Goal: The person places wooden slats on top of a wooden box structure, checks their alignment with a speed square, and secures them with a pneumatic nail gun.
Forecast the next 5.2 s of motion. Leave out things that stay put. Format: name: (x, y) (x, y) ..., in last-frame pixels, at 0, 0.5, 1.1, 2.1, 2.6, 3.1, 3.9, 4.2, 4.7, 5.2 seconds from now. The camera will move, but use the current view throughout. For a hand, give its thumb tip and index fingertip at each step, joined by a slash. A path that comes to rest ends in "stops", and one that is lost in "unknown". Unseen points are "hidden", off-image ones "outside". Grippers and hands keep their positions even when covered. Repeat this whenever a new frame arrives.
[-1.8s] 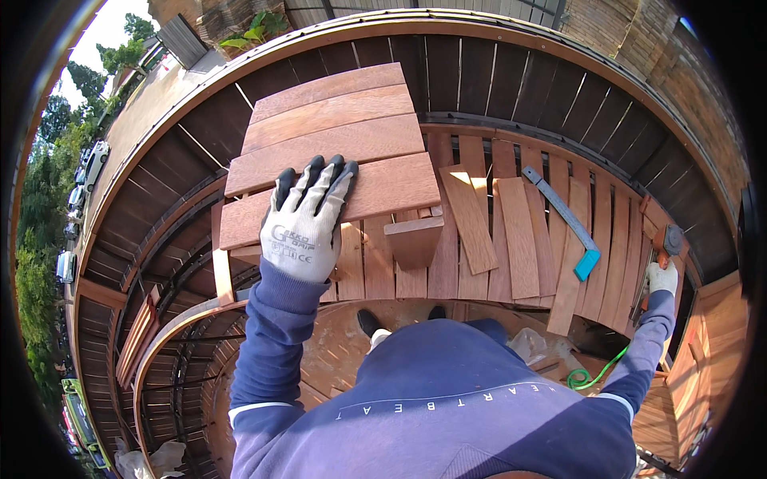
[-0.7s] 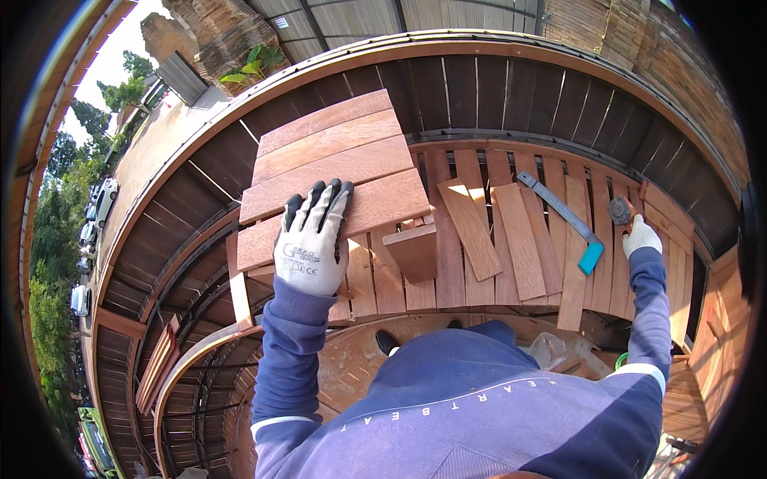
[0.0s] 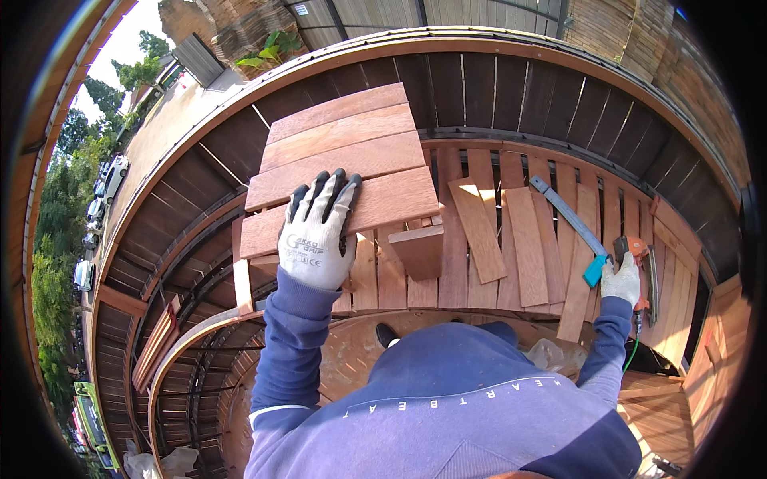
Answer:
steel try square with turquoise handle: (576, 225) (577, 221) (450, 179) (407, 179) (492, 159) (543, 209) (518, 180) stops
reddish wooden slat: (342, 211) (341, 211) (340, 210) (334, 212) (341, 209) (342, 210) (338, 219) (338, 221) stops
left hand: (335, 231)/(353, 178) (348, 240)/(357, 188) (360, 258)/(349, 190) (372, 277)/(379, 224) (333, 266)/(330, 202) (298, 249)/(310, 199) (244, 262)/(221, 231) (249, 270)/(249, 248) stops
right hand: (609, 264)/(628, 254) (603, 253)/(606, 253) (475, 241)/(464, 213) (423, 259)/(404, 259) (524, 242)/(485, 242) (551, 247)/(539, 247) (518, 226)/(515, 191) (454, 227)/(458, 187) (454, 228)/(464, 188) (462, 233)/(459, 194)

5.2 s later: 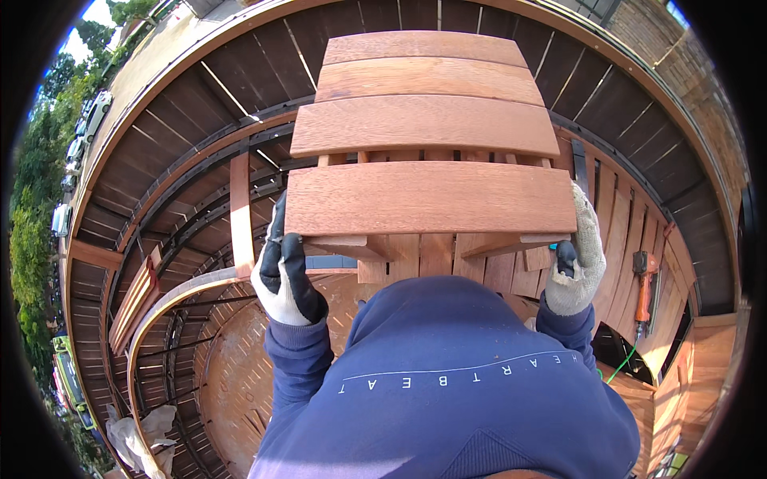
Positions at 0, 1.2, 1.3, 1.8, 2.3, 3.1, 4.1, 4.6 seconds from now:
reddish wooden slat: (431, 198) (429, 200) (429, 200) (434, 205) (442, 207) (456, 203) (455, 195) (448, 196)
left hand: (287, 236)/(284, 203) (317, 241)/(292, 197) (317, 240)/(291, 196) (298, 239)/(285, 204) (286, 240)/(277, 208) (235, 284)/(212, 198) (468, 243)/(488, 155) (473, 245)/(484, 150)
right hand: (567, 237)/(574, 195) (568, 244)/(583, 202) (568, 246)/(584, 203) (556, 240)/(570, 202) (544, 253)/(564, 202) (555, 244)/(573, 200) (570, 266)/(581, 234) (634, 276)/(655, 260)

